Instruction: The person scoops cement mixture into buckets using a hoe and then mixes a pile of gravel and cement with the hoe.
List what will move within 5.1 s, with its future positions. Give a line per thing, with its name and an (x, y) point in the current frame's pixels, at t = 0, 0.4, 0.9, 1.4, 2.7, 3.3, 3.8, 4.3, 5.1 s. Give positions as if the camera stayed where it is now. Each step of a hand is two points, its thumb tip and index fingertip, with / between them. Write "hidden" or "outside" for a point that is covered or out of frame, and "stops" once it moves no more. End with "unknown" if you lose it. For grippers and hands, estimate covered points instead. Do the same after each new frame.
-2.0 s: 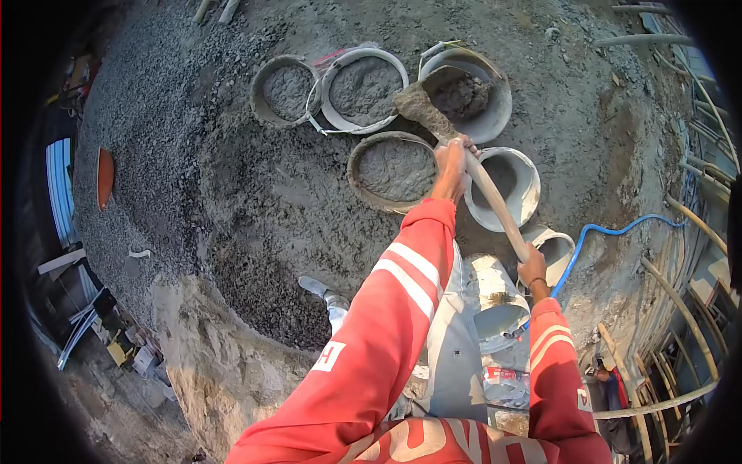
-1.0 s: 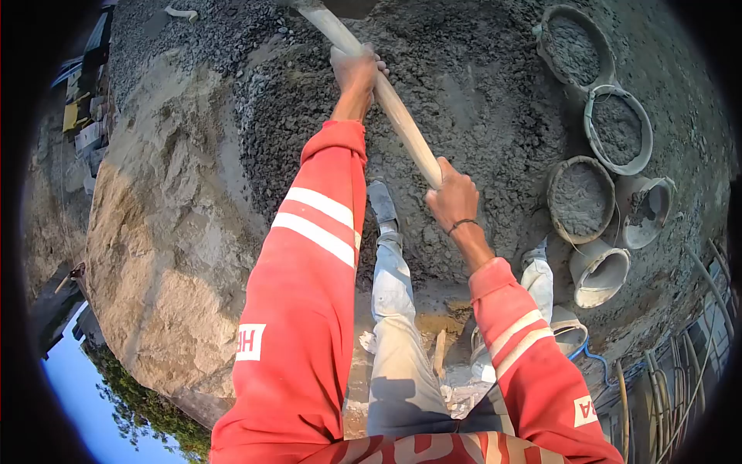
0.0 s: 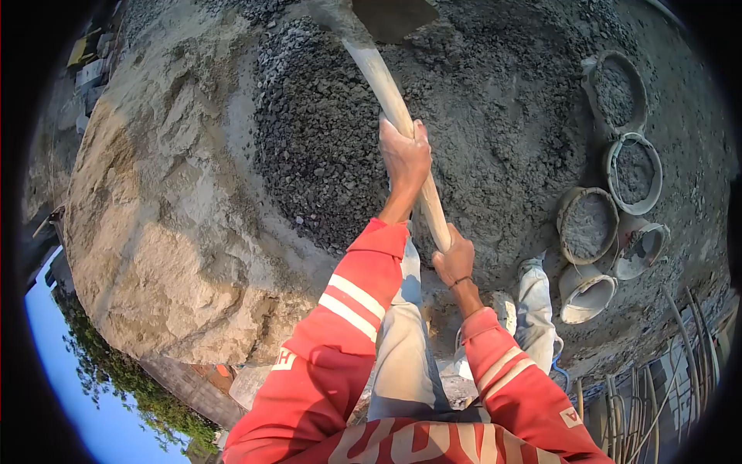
wooden-handled hoe: (392, 102) (428, 173) (450, 161) (460, 111) (505, 291) (646, 342) (628, 281) (576, 225) (508, 229)
left hand: (418, 117)/(405, 120) (440, 177)/(430, 176) (488, 197)/(475, 198) (465, 122)/(453, 118) (507, 258)/(507, 261) (653, 308)/(650, 304) (650, 285)/(649, 281) (582, 188)/(579, 185) (505, 230)/(499, 232)
right hand: (441, 249)/(444, 226) (465, 279)/(470, 268) (489, 306)/(498, 284) (489, 225)/(495, 213) (506, 334)/(510, 334) (589, 441)/(594, 433) (573, 339)/(583, 335) (559, 328)/(565, 325) (494, 314)/(508, 311)

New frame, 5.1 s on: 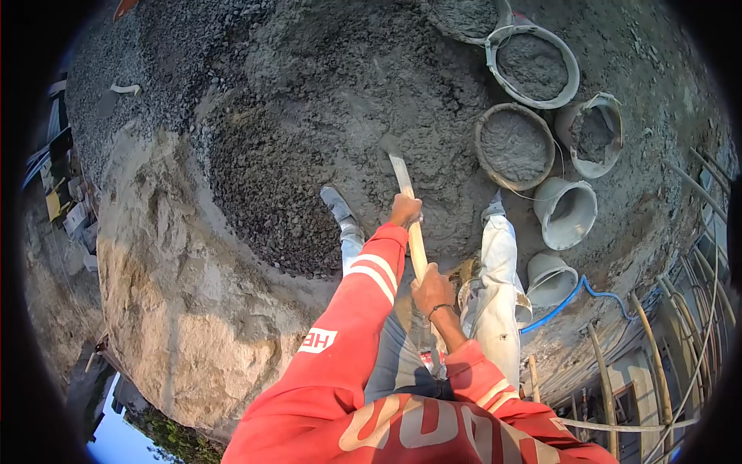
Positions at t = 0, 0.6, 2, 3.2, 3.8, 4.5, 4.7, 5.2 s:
wooden-handled hoe: (407, 197) (487, 224) (431, 116) (430, 214) (468, 247) (567, 270) (564, 276) (441, 230)
left hand: (418, 197)/(415, 202) (456, 163)/(453, 165) (422, 86)/(416, 87) (447, 228)/(445, 229) (470, 214)/(468, 213) (582, 251)/(581, 253) (585, 268)/(585, 269) (429, 194)/(428, 195)
right hand: (416, 279)/(431, 271) (534, 323)/(542, 313) (478, 187)/(484, 177) (429, 278)/(435, 276) (475, 307)/(482, 304) (567, 337)/(572, 331) (571, 337)/(575, 331) (506, 329)/(507, 317)

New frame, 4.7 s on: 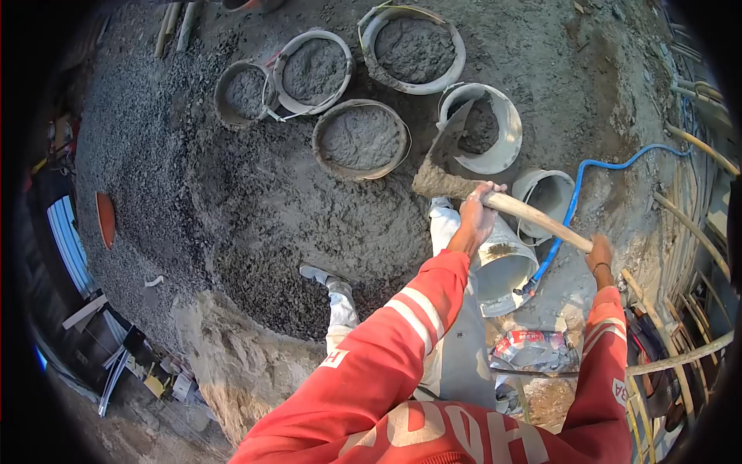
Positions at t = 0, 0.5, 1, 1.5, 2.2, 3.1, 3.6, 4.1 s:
wooden-handled hoe: (499, 201) (315, 263) (250, 226) (323, 262) (364, 265) (437, 237) (249, 246) (312, 275)
left hand: (488, 180)/(490, 182) (299, 244)/(303, 244) (261, 215)/(259, 221) (339, 253)/(339, 257) (356, 212)/(356, 214) (424, 227)/(420, 223) (251, 231)/(251, 234) (322, 268)/(319, 273)
right hand: (590, 249)/(590, 239) (427, 310)/(418, 298) (281, 276)/(282, 265) (340, 321)/(346, 310) (447, 396)/(458, 375) (539, 306)/(542, 298) (299, 276)/(301, 267) (342, 326)/(348, 316)

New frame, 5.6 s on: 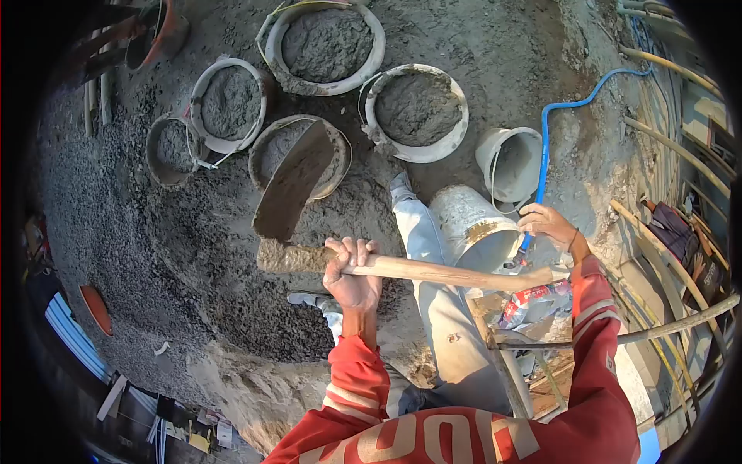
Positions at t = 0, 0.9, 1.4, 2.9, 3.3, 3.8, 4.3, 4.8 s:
wooden-handled hoe: (388, 267) (372, 331) (238, 285) (376, 303) (491, 234) (512, 227) (348, 302) (270, 274)
small gray bucket with a wire handle: (511, 164) (476, 166) (481, 158) stops
left hand: (345, 251)/(340, 253) (332, 309)/(334, 313) (224, 267)/(225, 267) (344, 250)/(346, 251) (465, 199)/(466, 201) (510, 214)/(510, 212) (313, 294)/(314, 295) (284, 262)/(285, 265)
right hand: (530, 228)/(523, 213) (485, 180)/(491, 168) (298, 308)/(297, 293) (490, 400)/(493, 372) (584, 298)/(583, 284) (573, 264)/(574, 257) (496, 307)/(489, 298) (323, 326)/(323, 315)

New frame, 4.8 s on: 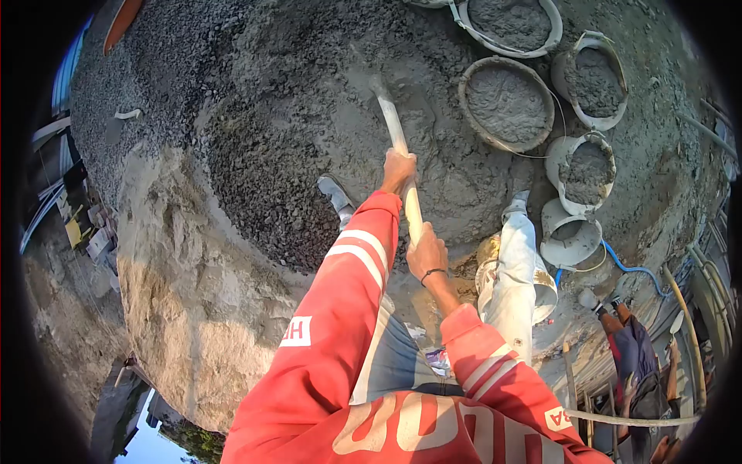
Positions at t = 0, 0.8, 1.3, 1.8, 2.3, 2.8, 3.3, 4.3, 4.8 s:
wooden-handled hoe: (399, 145) (433, 209) (576, 294) (559, 279) (488, 264) (370, 128) (404, 224) (600, 315) (587, 289)
left hand: (410, 150)/(405, 153) (458, 263)/(457, 264) (528, 420)/(525, 409) (473, 252)/(486, 242) (360, 345)/(370, 330) (401, 227)/(402, 224) (407, 302)/(405, 300) (499, 407)/(503, 379) (483, 269)/(498, 254)
right hand: (412, 243)/(423, 234) (433, 163)/(426, 172) (568, 262)/(562, 264) (565, 262)/(562, 268) (453, 265)/(458, 266) (360, 122)/(375, 117) (402, 212)/(410, 215) (602, 308)/(598, 306) (594, 274)/(592, 280)

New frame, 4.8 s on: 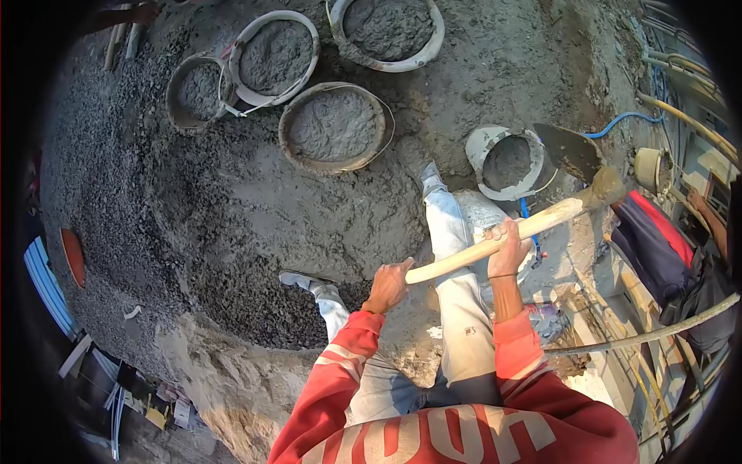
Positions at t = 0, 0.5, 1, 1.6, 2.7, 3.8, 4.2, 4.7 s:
wooden-handled hoe: (522, 229) (432, 159) (394, 242) (422, 277) (589, 279) (136, 276) (85, 262) (89, 293)
left hand: (407, 281)/(411, 259) (413, 260)/(407, 245) (403, 325)/(394, 318) (449, 381)/(437, 371) (536, 379)/(555, 337) unknown
right hand: (510, 214)/(515, 220) (425, 136)/(429, 138) (388, 232)/(390, 235) (403, 247)/(411, 250) (600, 206)/(606, 221) unknown

